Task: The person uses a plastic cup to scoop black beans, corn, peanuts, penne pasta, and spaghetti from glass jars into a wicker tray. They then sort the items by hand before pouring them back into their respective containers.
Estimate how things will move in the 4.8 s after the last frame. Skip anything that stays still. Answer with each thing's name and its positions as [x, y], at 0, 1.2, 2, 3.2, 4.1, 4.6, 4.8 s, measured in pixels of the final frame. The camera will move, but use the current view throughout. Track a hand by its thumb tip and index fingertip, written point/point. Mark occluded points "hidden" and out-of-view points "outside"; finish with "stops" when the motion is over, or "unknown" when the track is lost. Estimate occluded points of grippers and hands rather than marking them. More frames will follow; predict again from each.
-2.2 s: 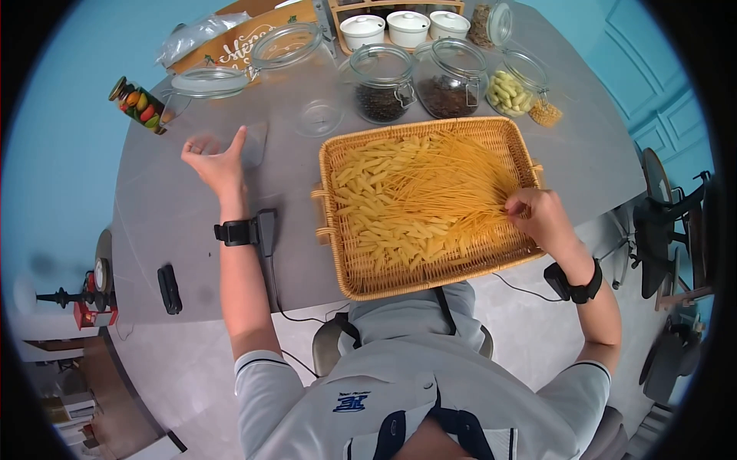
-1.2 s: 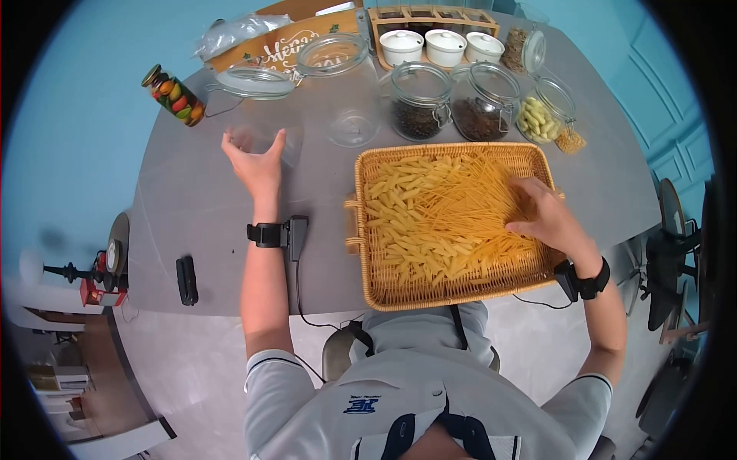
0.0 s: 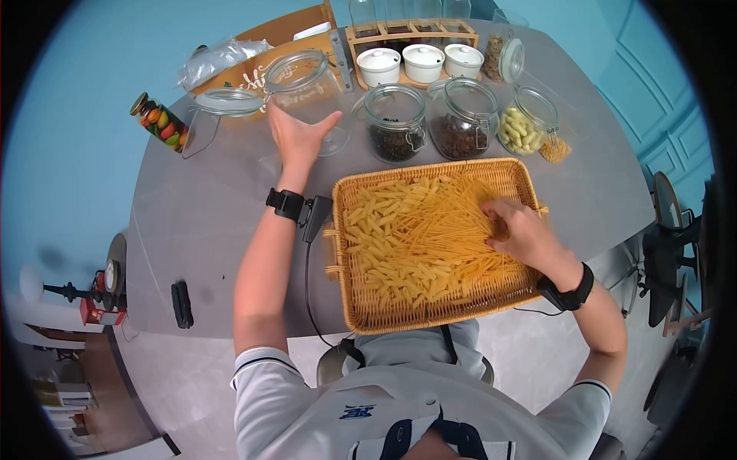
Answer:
left hand: [339, 114]/[272, 94] [261, 167]/[210, 164] [242, 182]/[222, 193] [327, 227]/[308, 243] [335, 238]/[309, 248] [335, 237]/[311, 248] [336, 237]/[315, 250]
right hand: [494, 243]/[488, 211] [495, 238]/[492, 214] [520, 246]/[524, 232] [515, 229]/[515, 221] [503, 279]/[509, 278] stops

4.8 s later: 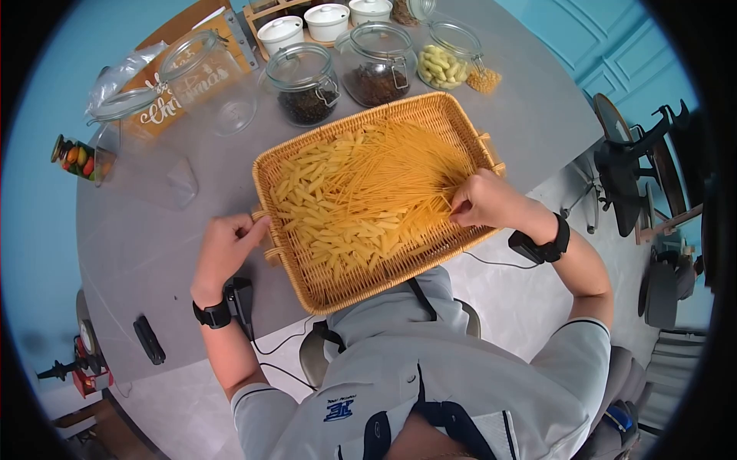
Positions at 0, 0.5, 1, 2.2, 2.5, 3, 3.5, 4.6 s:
bunch of dry spaghetti: [400, 172] [400, 173] [402, 174] [403, 174] [403, 174] [403, 174] [393, 171] [390, 186]
left hand: [267, 219]/[250, 238] [264, 218]/[250, 241] [264, 219]/[249, 240] [260, 213]/[247, 235] [265, 215]/[253, 228] [265, 206]/[258, 208] [263, 207]/[260, 211] [263, 200]/[260, 216]
right hand: [457, 219]/[459, 212] [456, 209]/[456, 200] [454, 161]/[444, 149] [517, 238]/[500, 227] [517, 241]/[500, 224] [509, 216]/[502, 201] [331, 216]/[306, 172] [345, 169]/[338, 150]

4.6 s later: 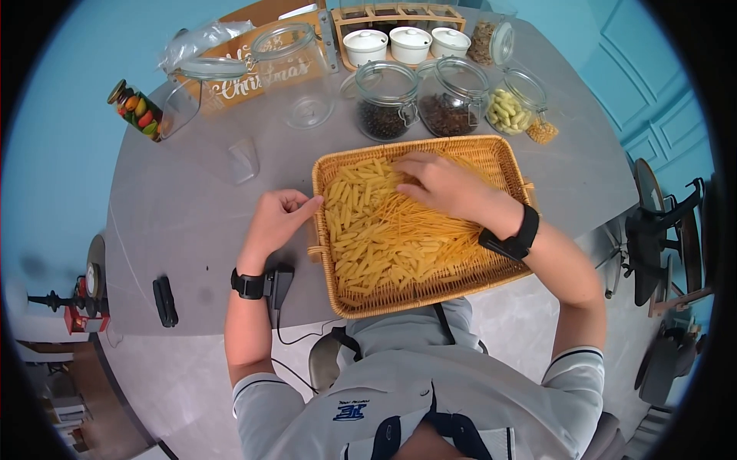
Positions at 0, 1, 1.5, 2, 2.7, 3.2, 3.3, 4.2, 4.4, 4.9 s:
bunch of dry spaghetti: [435, 214] [436, 208] [441, 205] [444, 204] [454, 204] [454, 204] [454, 204] [441, 216] [437, 213] [446, 209]
left hand: [318, 199]/[310, 212] [322, 209]/[308, 229] [318, 196]/[297, 231] [322, 202]/[300, 234] [327, 212]/[309, 237] [328, 211]/[302, 240] stops
right hand: [402, 189]/[398, 170] [454, 234]/[439, 199] [488, 228]/[499, 214] [497, 232]/[503, 222] [570, 124]/[591, 121] [542, 112]/[565, 103] [543, 113]/[564, 104] [430, 208]/[441, 170] [426, 221]/[434, 177] [477, 193]/[482, 177]

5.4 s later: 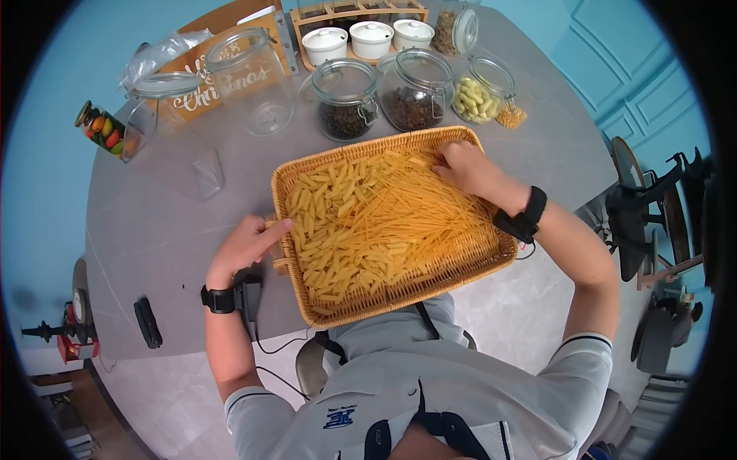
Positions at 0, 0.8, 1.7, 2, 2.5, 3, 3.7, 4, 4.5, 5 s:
right hand: [436, 170]/[439, 162] [418, 189]/[418, 178] [437, 168]/[428, 166] [429, 161]/[418, 148] [447, 180]/[442, 169] [412, 193]/[405, 178] [403, 245]/[386, 214] [422, 213]/[412, 186] [416, 235]/[406, 207] [417, 231]/[406, 201]

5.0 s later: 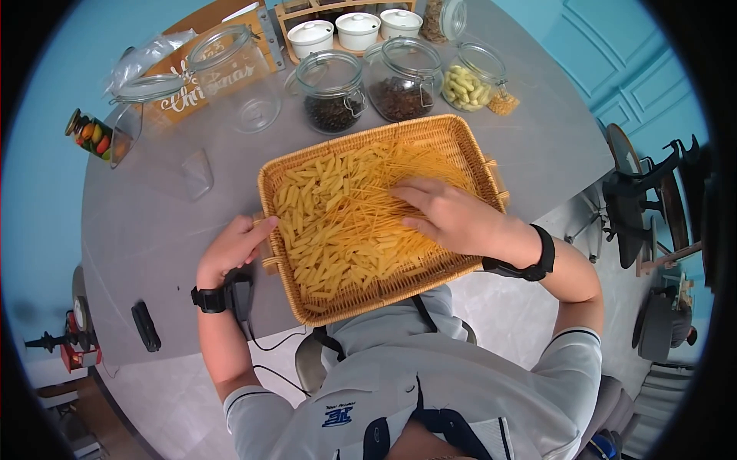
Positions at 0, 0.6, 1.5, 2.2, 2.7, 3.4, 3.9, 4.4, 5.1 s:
bunch of dry spaghetti: [398, 193] [401, 195] [406, 196] [412, 193] [411, 196] [414, 192] [409, 194] [398, 204] [398, 204]
right hand: [407, 223]/[396, 193] [424, 210]/[421, 186] [459, 205]/[445, 187] [484, 188]/[472, 183] [467, 173]/[461, 163] [483, 193]/[468, 180] [477, 200]/[471, 194] [393, 190]/[389, 172] [309, 104]/[366, 53]

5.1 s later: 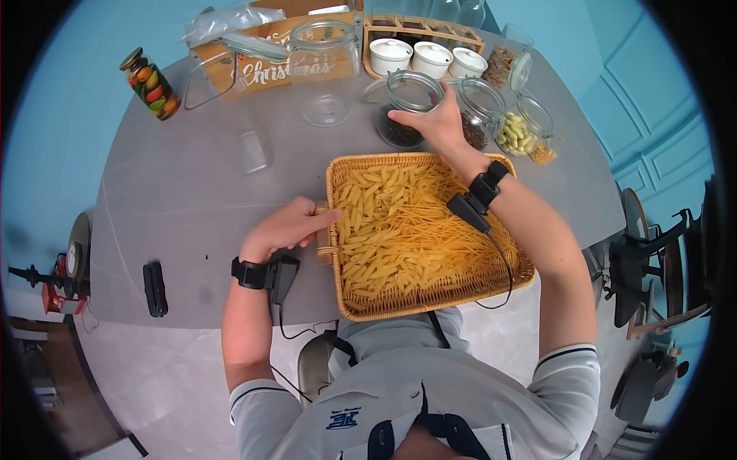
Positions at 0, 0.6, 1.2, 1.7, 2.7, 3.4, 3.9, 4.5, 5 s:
round clip-top glass jar for black beans: [409, 109] [413, 98] [470, 191] [489, 209] [491, 198] [489, 188] [491, 183] [493, 200] [453, 107]
black beans: [402, 129] [404, 119] [451, 212] [470, 227] [490, 198] [504, 188] [508, 183] [500, 193] [492, 202]
left hand: [341, 212]/[311, 239] [340, 211]/[311, 237] [435, 249]/[454, 139] [458, 252]/[490, 168] [477, 219]/[498, 159] [496, 192]/[492, 147] [502, 188]/[494, 143] [448, 227]/[495, 154] [363, 178]/[349, 117]
right hand: [390, 115]/[444, 84] [397, 104]/[437, 67] [505, 172]/[485, 156] [521, 185]/[496, 181] [531, 174]/[493, 177] [532, 172]/[490, 176] [538, 168]/[492, 173] [540, 182]/[501, 177] [444, 98]/[485, 77]

